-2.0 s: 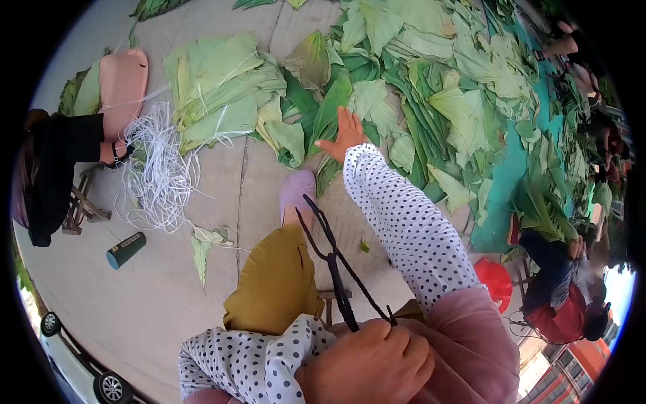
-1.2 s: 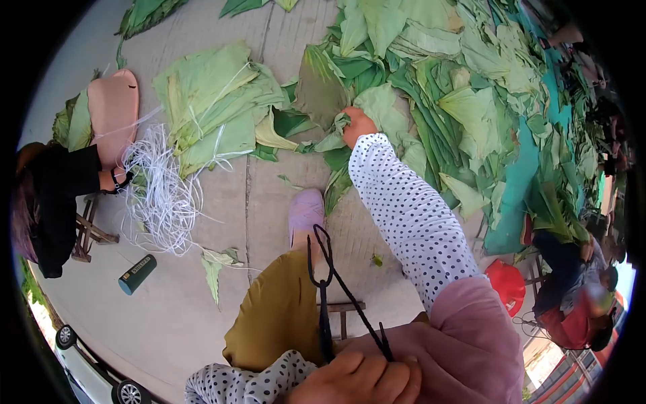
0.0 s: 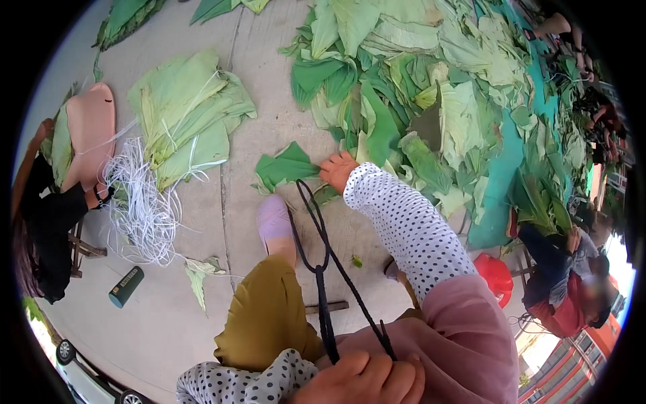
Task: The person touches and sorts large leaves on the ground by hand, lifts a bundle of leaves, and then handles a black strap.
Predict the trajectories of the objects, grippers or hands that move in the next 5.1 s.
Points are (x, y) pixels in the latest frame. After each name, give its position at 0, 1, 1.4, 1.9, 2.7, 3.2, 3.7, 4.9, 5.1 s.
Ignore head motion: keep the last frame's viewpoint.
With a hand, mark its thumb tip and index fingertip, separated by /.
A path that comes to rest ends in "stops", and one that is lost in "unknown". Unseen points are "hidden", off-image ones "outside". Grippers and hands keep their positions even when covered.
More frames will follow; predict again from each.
black strap: (325, 273) (322, 204) (367, 252) (395, 204) (402, 316) (440, 291) (447, 245) (451, 304) (458, 269)
large bundle of pale leaves: (452, 121) (452, 121) (452, 121) (452, 121) (522, 148) (408, 122) (416, 92) stops
bunch of dark green leaves: (323, 79) (316, 84) (374, 123) (382, 167) stops
folded green leaves with pale edges: hidden hidden hidden hidden hidden (485, 195) (471, 174) (376, 162) (376, 162)
small green leaf: (286, 167) (355, 197) (355, 197) (355, 197) hidden hidden hidden hidden hidden
left hand: outside/(396, 374) (402, 361)/(410, 311) (413, 385)/(428, 339) (449, 324)/(446, 273) (424, 403)/(430, 372) (449, 384)/(456, 357) (461, 333)/(465, 302) (451, 368)/(465, 342) (465, 348)/(473, 316)
right hand: (334, 183)/(325, 174) (334, 106)/(327, 96) (412, 165)/(404, 148) (397, 106)/(417, 78) (562, 175)/(570, 163) (430, 199)/(429, 185) (477, 181)/(481, 199) (453, 187)/(459, 168) (472, 166)/(480, 167)

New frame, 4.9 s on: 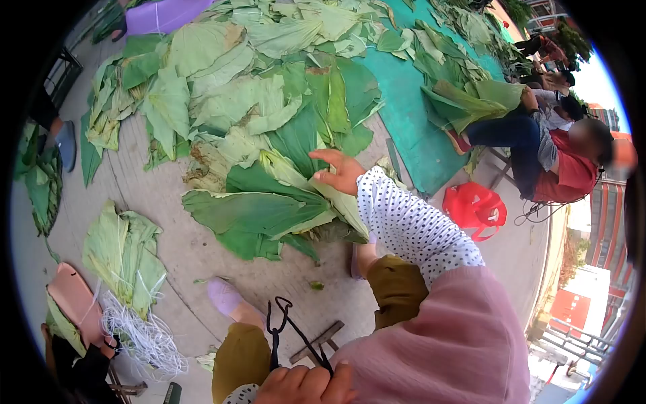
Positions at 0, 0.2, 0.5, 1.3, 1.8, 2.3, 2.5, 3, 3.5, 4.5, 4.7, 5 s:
black strap: (285, 331) (270, 295) (256, 245) (269, 342) (251, 280) (249, 269) (248, 306) outside (338, 398) outside (408, 402) (424, 398)
broad green leaves: (343, 96) (343, 96) (339, 97) (292, 76) (257, 217) stops
green leaf with brown tip: (303, 81) (303, 81) (303, 81) (303, 81) (303, 81) (308, 92) (311, 69) (338, 190) (335, 180) stops
left hand: (331, 394)/(335, 363) (318, 376)/(319, 335) (301, 336)/(299, 294) outside/(327, 387) (305, 370)/(300, 322) (290, 365)/(290, 315) (308, 399)/(310, 361) outside (345, 402)/(338, 391) outside outside outside
right hand: (321, 176)/(317, 153) (344, 134)/(360, 125) (335, 122)/(360, 130) (350, 138)/(342, 119) (333, 126)/(347, 121) (312, 112)/(314, 109) (334, 93)/(331, 82) (397, 247)/(396, 222) outside/(453, 400) outside (436, 396)/(431, 390) (467, 383)/(463, 376)

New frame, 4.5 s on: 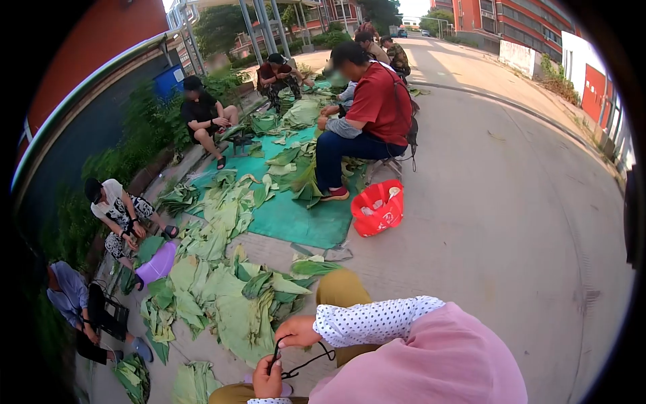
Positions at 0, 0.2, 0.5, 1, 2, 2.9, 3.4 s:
black strap: (295, 359) (281, 347) (282, 337) (287, 320) (302, 319) stops
left hand: (278, 365)/(277, 358) (275, 366)/(274, 359) (259, 373)/(257, 368) (278, 368)/(278, 368) (311, 370)/(307, 370) stops
right hand: (283, 347)/(282, 345) (290, 332)/(285, 330) (289, 305)/(284, 303) (290, 271)/(290, 273) (286, 271)/(285, 273) stops

